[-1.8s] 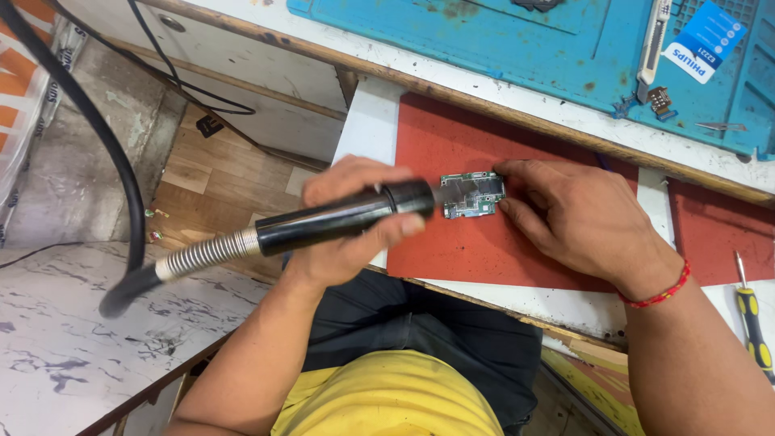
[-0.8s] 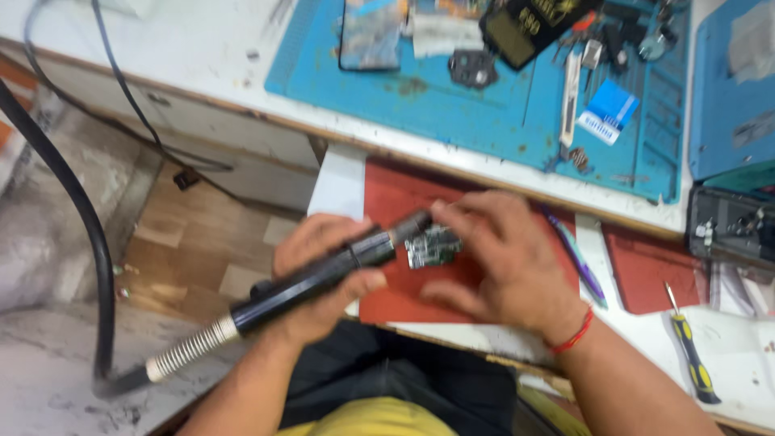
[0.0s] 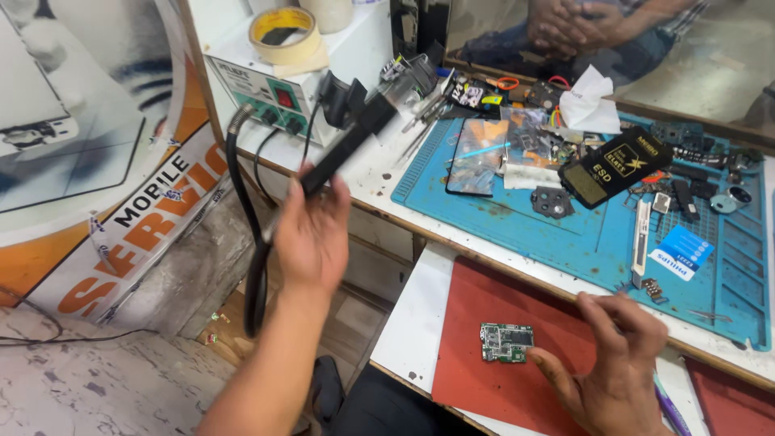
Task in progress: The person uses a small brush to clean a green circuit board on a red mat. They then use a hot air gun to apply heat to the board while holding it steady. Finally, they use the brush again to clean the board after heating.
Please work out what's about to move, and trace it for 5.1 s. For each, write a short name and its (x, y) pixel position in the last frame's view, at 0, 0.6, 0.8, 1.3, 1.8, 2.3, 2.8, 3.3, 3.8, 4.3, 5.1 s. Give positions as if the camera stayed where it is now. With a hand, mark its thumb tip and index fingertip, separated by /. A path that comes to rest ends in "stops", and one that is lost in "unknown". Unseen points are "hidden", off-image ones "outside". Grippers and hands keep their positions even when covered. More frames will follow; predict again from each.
black hot air gun with hose: (349, 142) (344, 89) (346, 91) (335, 123) stops
purple toothbrush: (670, 408) (670, 408) (670, 408) (670, 408) (622, 389) (533, 396) (535, 380) (519, 369) (536, 362) (526, 386) (515, 367)
left hand: (290, 190)/(309, 171) (307, 128)/(332, 135) (305, 137)/(336, 142) (452, 287)/(449, 276) (486, 380)/(482, 327) (491, 372)/(484, 328) (492, 367)/(482, 323) (494, 369)/(480, 327) (493, 371)/(477, 328) (492, 367)/(476, 315) (488, 363)/(475, 320)
right hand: (532, 353)/(583, 300) (516, 354)/(553, 294) (515, 360)/(548, 302) (523, 364)/(535, 335) (634, 417)/(651, 414) outside/(558, 414) outside/(532, 376) (548, 409)/(526, 349) (553, 411)/(531, 357) (558, 422)/(523, 362) (539, 412)/(515, 364)

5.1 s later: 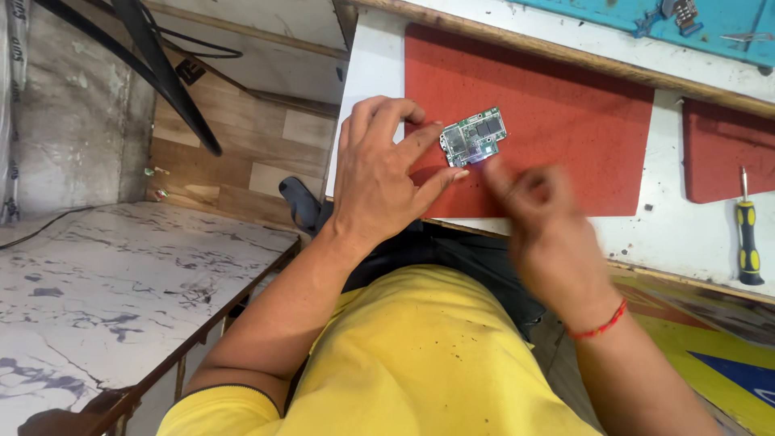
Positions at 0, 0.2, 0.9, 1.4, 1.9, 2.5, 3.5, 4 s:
purple toothbrush: (493, 170) (491, 169) (507, 168) (492, 177) (476, 167) (494, 167) (486, 173) (510, 167)
right hand: (521, 208)/(493, 167) (521, 209)/(488, 166) (539, 207)/(516, 162) (538, 202)/(499, 154) (508, 205)/(472, 167) (528, 204)/(501, 151) (519, 208)/(494, 156) (536, 210)/(511, 156)

